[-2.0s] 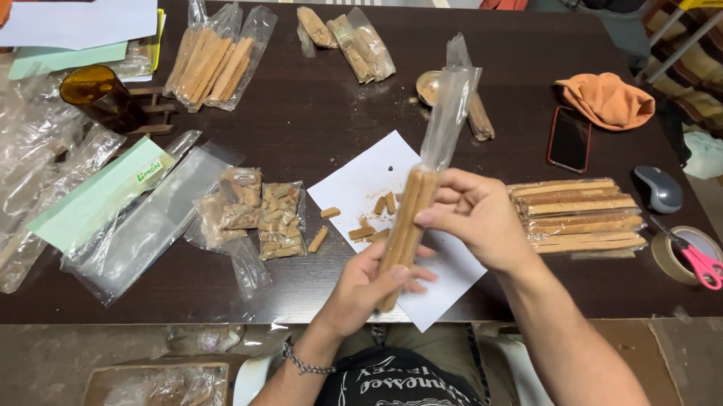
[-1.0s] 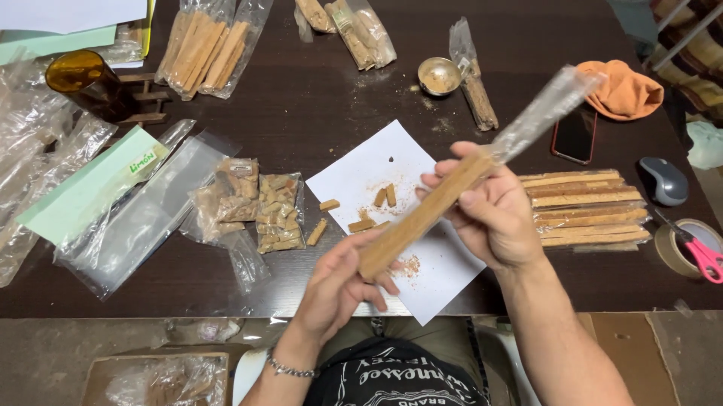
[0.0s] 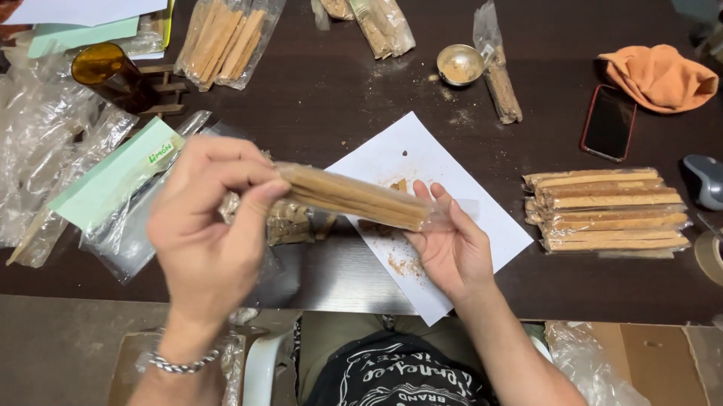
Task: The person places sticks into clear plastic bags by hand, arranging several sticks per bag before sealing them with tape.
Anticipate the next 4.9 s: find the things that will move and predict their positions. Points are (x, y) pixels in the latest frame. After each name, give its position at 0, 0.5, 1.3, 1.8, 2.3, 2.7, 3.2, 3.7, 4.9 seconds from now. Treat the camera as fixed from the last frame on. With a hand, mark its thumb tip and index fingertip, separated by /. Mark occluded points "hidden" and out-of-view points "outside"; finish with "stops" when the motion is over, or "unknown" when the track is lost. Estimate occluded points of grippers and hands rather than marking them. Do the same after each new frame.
bunch of long tan sticks: (352, 197) (334, 168) (362, 174) (366, 189) (365, 184) (370, 189) (383, 216) (414, 194) (479, 232)
narrow clear plastic bag: (378, 203) (349, 173) (360, 162) (361, 172) (357, 156) (350, 137) (334, 118) (327, 92) (131, 196)
left hand: (282, 176)/(281, 183) (308, 70)/(257, 21) (279, 104)/(232, 40) (331, 97)/(301, 36) (336, 99)/(304, 86) (323, 92)/(295, 79) (329, 74)/(305, 61) outside/(266, 17) (29, 210)/outside
right hand: (449, 203)/(432, 187) (433, 220)/(411, 215) (414, 224)/(382, 216) (411, 245)/(389, 225) (405, 234)/(376, 220) (408, 229)/(379, 220) (419, 234)/(386, 222) (449, 216)/(415, 208) (504, 247)/(484, 238)

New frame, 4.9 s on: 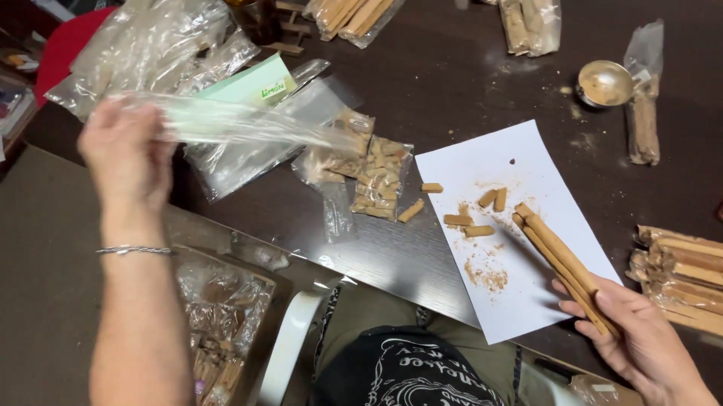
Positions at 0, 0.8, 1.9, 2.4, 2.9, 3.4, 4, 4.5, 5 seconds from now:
bunch of long tan sticks: (565, 268) (570, 251) (563, 226) (566, 227) (572, 231) stops
wide clear plastic bag: (271, 141) (271, 141) (271, 141) (310, 114) (294, 110) (295, 117) (443, 119) (556, 187) (565, 218)
left hand: (161, 110)/(136, 100) (224, 83)/(200, 68) (327, 107)/(324, 84) (323, 90)/(326, 88) (327, 105)/(328, 112) (318, 75)/(316, 58) (453, 89)/(438, 49) (530, 175)/(531, 129) (547, 197)/(517, 189)
right hand: (594, 293)/(567, 276) (599, 285)/(584, 265) (555, 268)/(592, 233) (586, 289)/(624, 263) (588, 312)/(624, 287) (584, 319)/(621, 293) (523, 241)/(599, 152) (536, 146)/(577, 120) (569, 198)/(634, 89)

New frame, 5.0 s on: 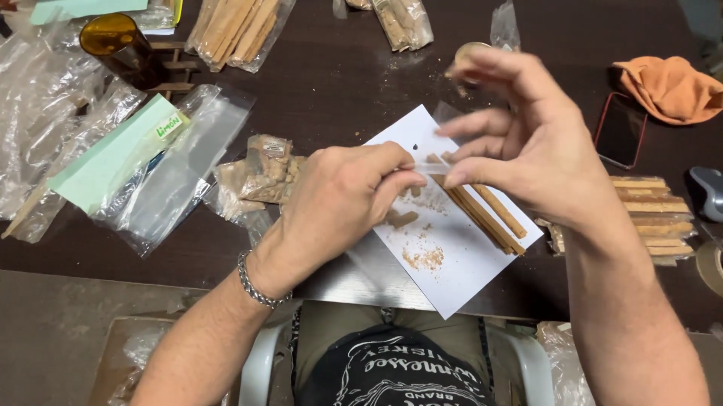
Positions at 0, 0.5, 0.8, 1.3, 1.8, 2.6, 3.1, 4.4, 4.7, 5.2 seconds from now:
bunch of long tan sticks: (480, 209) (480, 209) (480, 209) (488, 210) (484, 204) (475, 117) (435, 190) (418, 166) (408, 156) (394, 162)
wide clear plastic bag: (412, 197) (430, 217) (461, 243) (625, 336) (664, 352) (606, 234) (555, 232) (543, 227) (527, 224) (514, 223)
left hand: (426, 179)/(403, 178) (432, 223)/(413, 219) (462, 253)/(443, 257) (463, 209)/(485, 210) (481, 199)/(483, 209) (482, 134)/(502, 102) (446, 188)/(458, 163) (423, 155)/(427, 136) (397, 128)/(412, 121) (375, 135)/(400, 124)
right hand: (444, 175)/(464, 71) (464, 187)/(457, 177) (507, 233)/(511, 218) outside outside (666, 235)/(653, 226) (619, 238)/(604, 228) (598, 234)/(585, 222) (567, 229)/(559, 220) (543, 228)/(534, 222)

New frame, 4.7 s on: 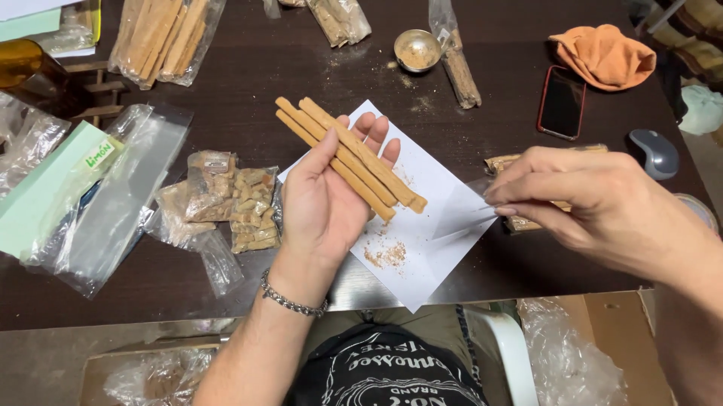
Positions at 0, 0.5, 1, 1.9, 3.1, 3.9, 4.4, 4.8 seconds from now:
bunch of long tan sticks: (350, 158) (339, 165) (321, 94) (420, 87) (446, 87) (490, 108) (501, 108) (505, 114)
wide clear plastic bag: (469, 214) (455, 216) (416, 226) (407, 221) (443, 179) (467, 175) (476, 177) (489, 185)
left hand: (333, 131)/(348, 121) (314, 140)/(337, 125) (346, 101)/(344, 45) (447, 74)/(441, 36) (464, 85)/(477, 46) (503, 89)/(523, 35) (498, 137)/(480, 123) (475, 143)/(476, 128)
right hand: (507, 214)/(499, 206) (484, 217)/(476, 211) (454, 228)/(444, 226) (433, 230)/(426, 227) (456, 167)/(451, 156) (493, 136)/(490, 128) (509, 135)/(510, 122) (533, 148)/(531, 133)

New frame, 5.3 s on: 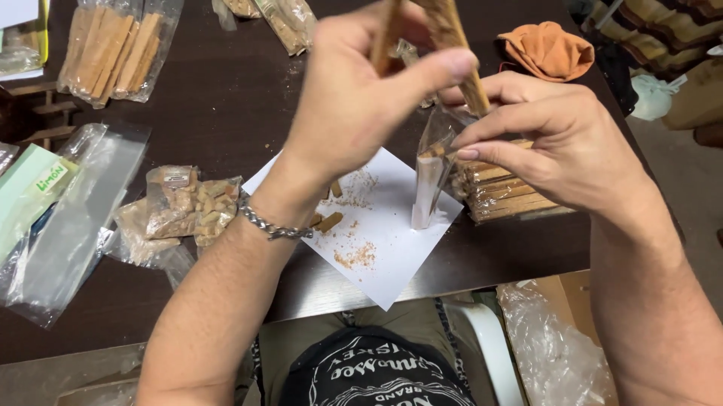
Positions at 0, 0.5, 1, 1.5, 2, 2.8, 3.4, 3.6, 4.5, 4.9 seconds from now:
bunch of long tan sticks: (443, 96) (452, 103) (459, 107) (439, 173) (446, 158) (460, 135) (395, 194) (392, 195) (378, 213) (377, 212)
wide clear plastic bag: (433, 167) (436, 171) (437, 175) (442, 168) (440, 171) (474, 113) (397, 165) (391, 163) (366, 184) (354, 193)
left hand: (465, 59)/(447, 48) (469, 113)/(446, 111) (475, 110)/(422, 112) (436, 34)/(431, 63) (499, 10)/(444, 50) (453, 176)/(459, 156) (418, 214)/(410, 195) (419, 211)/(405, 188) (373, 189)/(368, 133) (365, 202)/(356, 173)
right hand: (462, 154)/(455, 143) (473, 141)/(466, 137) (474, 144)/(468, 136) (475, 143)/(472, 137) (468, 154)/(463, 143) (528, 52)/(536, 46) (415, 181)/(407, 165) (414, 176)/(402, 166) (394, 248)/(382, 225) (406, 253)/(397, 229)

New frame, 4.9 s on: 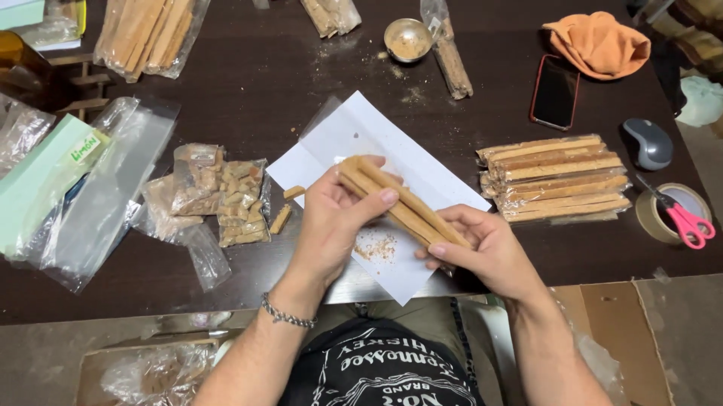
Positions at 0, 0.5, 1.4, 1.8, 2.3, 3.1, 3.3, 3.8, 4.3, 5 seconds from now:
bunch of long tan sticks: (404, 208) (396, 232) (561, 252) (560, 260) (545, 257) (538, 259) (541, 265) (539, 265) (546, 269) (558, 273)
wide clear plastic bag: (382, 186) (376, 220) (551, 235) (551, 245) (533, 240) (527, 240) (531, 245) (530, 246) (536, 250) (550, 254)
white sheet of paper: (378, 197) (378, 197) (380, 200) (387, 185) (390, 176) (391, 166) stops
short tan stick piece: (294, 192) (294, 192) (294, 192) (294, 192) (294, 192) (336, 152) (343, 148) stops
short tan stick piece: (280, 219) (280, 219) (280, 219) (280, 219) (280, 219) (299, 186) (303, 179) hidden hidden (337, 144)
left hand: (395, 197)/(386, 166) (332, 186)/(337, 188) (373, 283)/(366, 288) (390, 256)/(381, 275) (407, 248)/(404, 269) (320, 158)/(325, 159) (310, 178)/(303, 172) (336, 162)/(328, 161) (364, 168)/(346, 164) (405, 265)/(423, 274)
right hand: (431, 252)/(422, 227) (447, 234)/(433, 220) (618, 256)/(598, 263) (614, 262)/(597, 268) (600, 256)/(581, 259) (594, 260)/(578, 263) (596, 263)/(582, 268) (596, 266)/(580, 267) (603, 273)/(587, 277) (615, 278)/(594, 284)

